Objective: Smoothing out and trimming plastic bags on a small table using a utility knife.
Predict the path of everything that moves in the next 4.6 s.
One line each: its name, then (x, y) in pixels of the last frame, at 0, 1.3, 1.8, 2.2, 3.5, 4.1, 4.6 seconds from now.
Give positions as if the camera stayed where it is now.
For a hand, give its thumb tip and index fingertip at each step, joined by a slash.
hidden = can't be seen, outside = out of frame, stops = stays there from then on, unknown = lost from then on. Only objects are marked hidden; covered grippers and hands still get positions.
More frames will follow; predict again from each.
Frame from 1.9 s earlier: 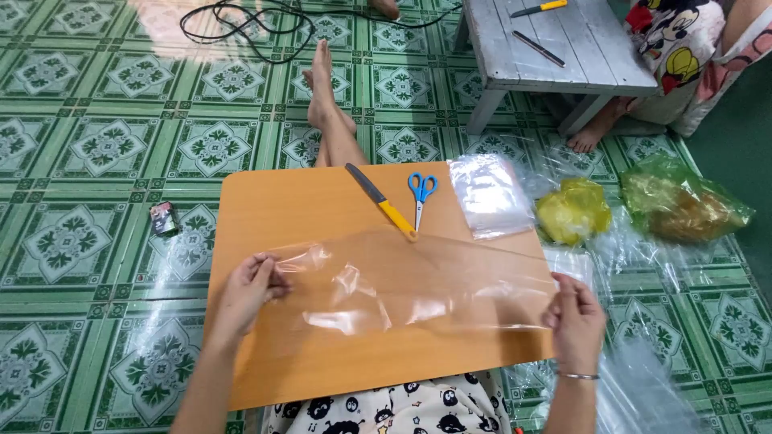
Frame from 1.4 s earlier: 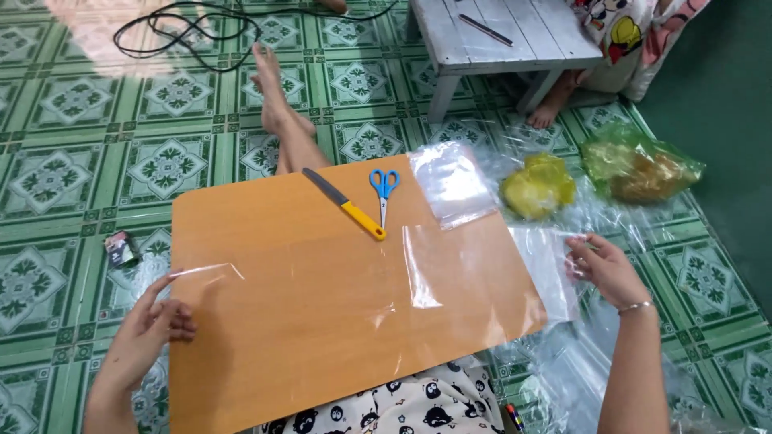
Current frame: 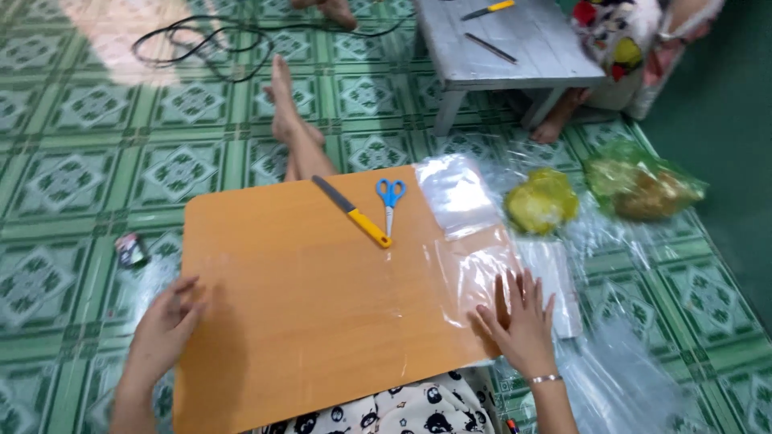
clear plastic bag sheet: (356, 301) (343, 313) (325, 334) (342, 366) (336, 313) (341, 311) (334, 309)
left hand: (200, 310)/(194, 283) (326, 310)/(274, 290) (316, 342)/(335, 319) (300, 384)/(322, 365) (292, 284)/(291, 253) (287, 295)/(270, 256) (313, 363)/(300, 317)
right hand: (479, 310)/(509, 272) (389, 337)/(393, 301) (379, 357)/(390, 314) (396, 365)/(394, 359) (344, 369)/(326, 325) (343, 356)/(341, 300) (342, 352)/(331, 305)

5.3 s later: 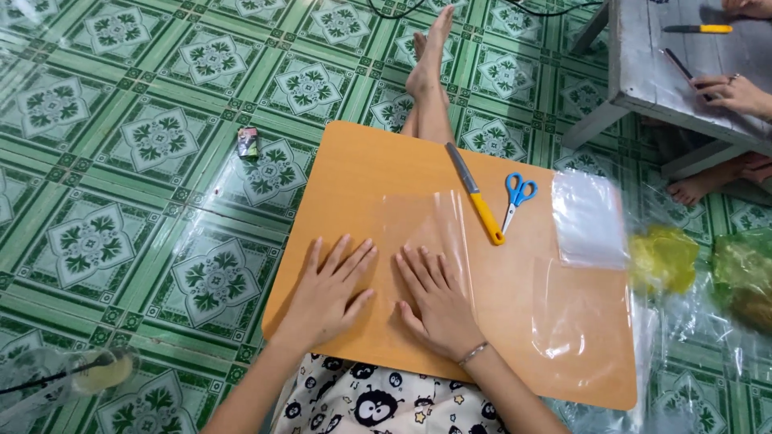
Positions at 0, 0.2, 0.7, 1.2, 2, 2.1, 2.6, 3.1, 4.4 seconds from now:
clear plastic bag sheet: (427, 265) (426, 262) (420, 260) (417, 260) stops
left hand: (371, 293)/(372, 247) (370, 285)/(375, 243) (368, 281)/(371, 242) (368, 282)/(372, 243) (368, 282)/(371, 243) (367, 281)/(371, 242) (276, 264)/(272, 228) (357, 296)/(371, 266) (348, 297)/(359, 263)
right hand: (401, 304)/(398, 255) (396, 302)/(388, 253) (388, 304)/(381, 255) (383, 304)/(382, 254) (383, 306)/(380, 254) (383, 306)/(380, 255) (381, 306)/(378, 254) (393, 301)/(381, 264) (398, 354)/(383, 326)

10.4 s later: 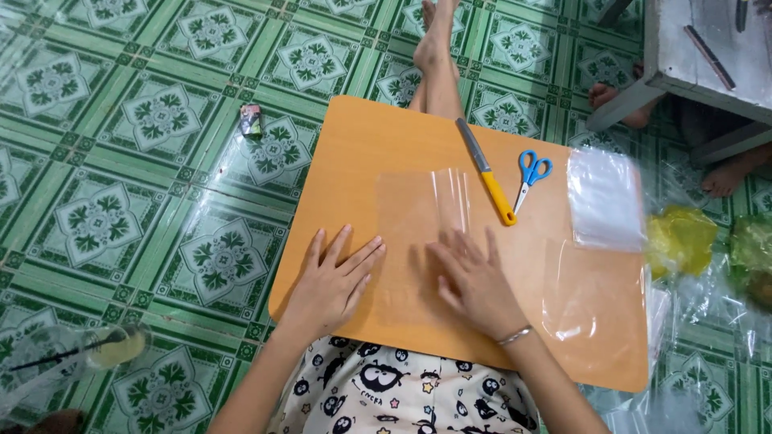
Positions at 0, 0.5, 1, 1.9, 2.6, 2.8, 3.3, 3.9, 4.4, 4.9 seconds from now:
left hand: (367, 276)/(385, 246) (367, 276)/(385, 246) (329, 259)/(339, 227) (358, 291)/(368, 261) (459, 280)/(475, 251) (459, 277)/(478, 245) (458, 271)/(480, 239) (462, 246)/(477, 216) (462, 224)/(474, 194) (479, 245)/(472, 185)
right hand: (445, 281)/(431, 244) (486, 281)/(477, 241) (490, 279)/(480, 245) (470, 280)/(470, 251) (476, 280)/(475, 258) (475, 279)/(476, 261) (473, 279)/(475, 263) (474, 280)/(470, 256) (474, 282)/(470, 256) (471, 286)/(470, 255)

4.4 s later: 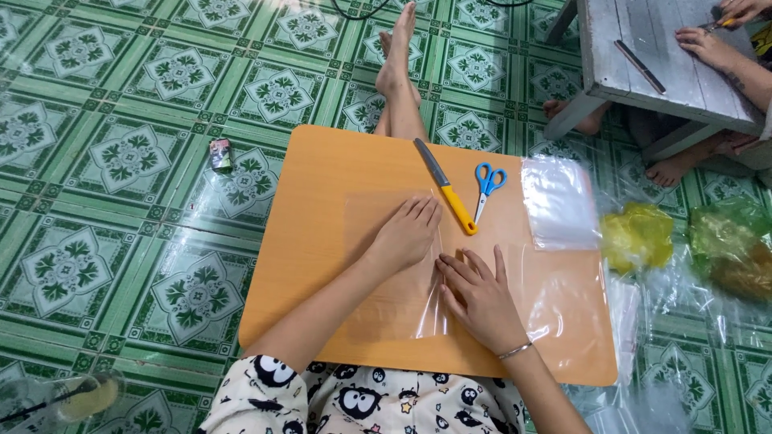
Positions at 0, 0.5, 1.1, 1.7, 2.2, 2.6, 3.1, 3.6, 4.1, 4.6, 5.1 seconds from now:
clear plastic bag sheet: (391, 262) (390, 260) (392, 259) (393, 260) (398, 261) (397, 258) (397, 259) (396, 258) (395, 258) (390, 258) (365, 255)
yellow-handled knife: (445, 186) (445, 186) (445, 186) (445, 186) (445, 186) (502, 220) (491, 220) (494, 224) (497, 265) (509, 328) (500, 344)
left hand: (430, 233)/(439, 205) (447, 251)/(436, 196) (448, 251)/(435, 192) (446, 263)/(434, 193) (444, 264)/(438, 193) (452, 268)/(437, 196) (452, 270)/(437, 196) (450, 277)/(436, 196) (452, 237)/(435, 196) (437, 240)/(429, 194) (404, 216)/(381, 171)
right hand: (444, 287)/(438, 263) (441, 291)/(438, 262) (444, 319)/(443, 290) (460, 353)/(450, 343) (451, 208)/(458, 196) (531, 225)/(516, 208) (522, 232)/(503, 213) (527, 238)/(507, 217) (532, 278)/(508, 259) (553, 352)/(518, 314) (517, 368)/(517, 344)

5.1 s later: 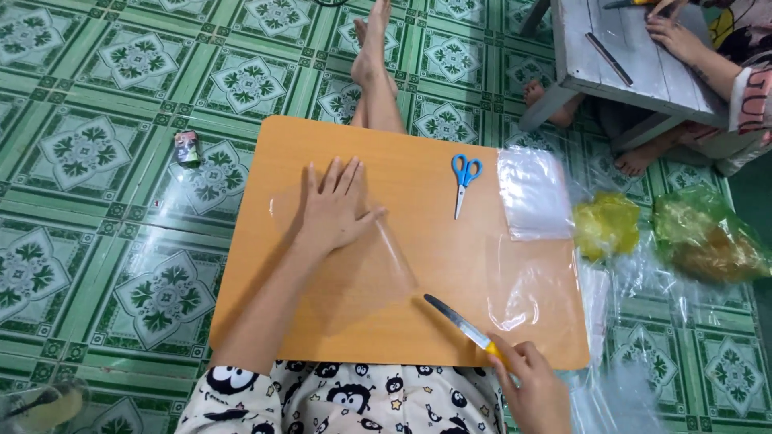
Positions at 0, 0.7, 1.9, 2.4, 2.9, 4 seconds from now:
yellow-handled knife: (478, 338) (464, 332) (440, 304) (440, 301) (440, 300) (434, 289)
left hand: (381, 210)/(357, 164) (382, 212)/(355, 166) (393, 251)/(382, 208) (404, 259)/(389, 208) (402, 262)/(391, 209) (408, 269)/(390, 210)
right hand: (495, 361)/(494, 337) (476, 355)/(480, 331) (445, 331)/(456, 312) (443, 330)/(451, 313) (447, 329)/(455, 313) (443, 312)/(449, 298)

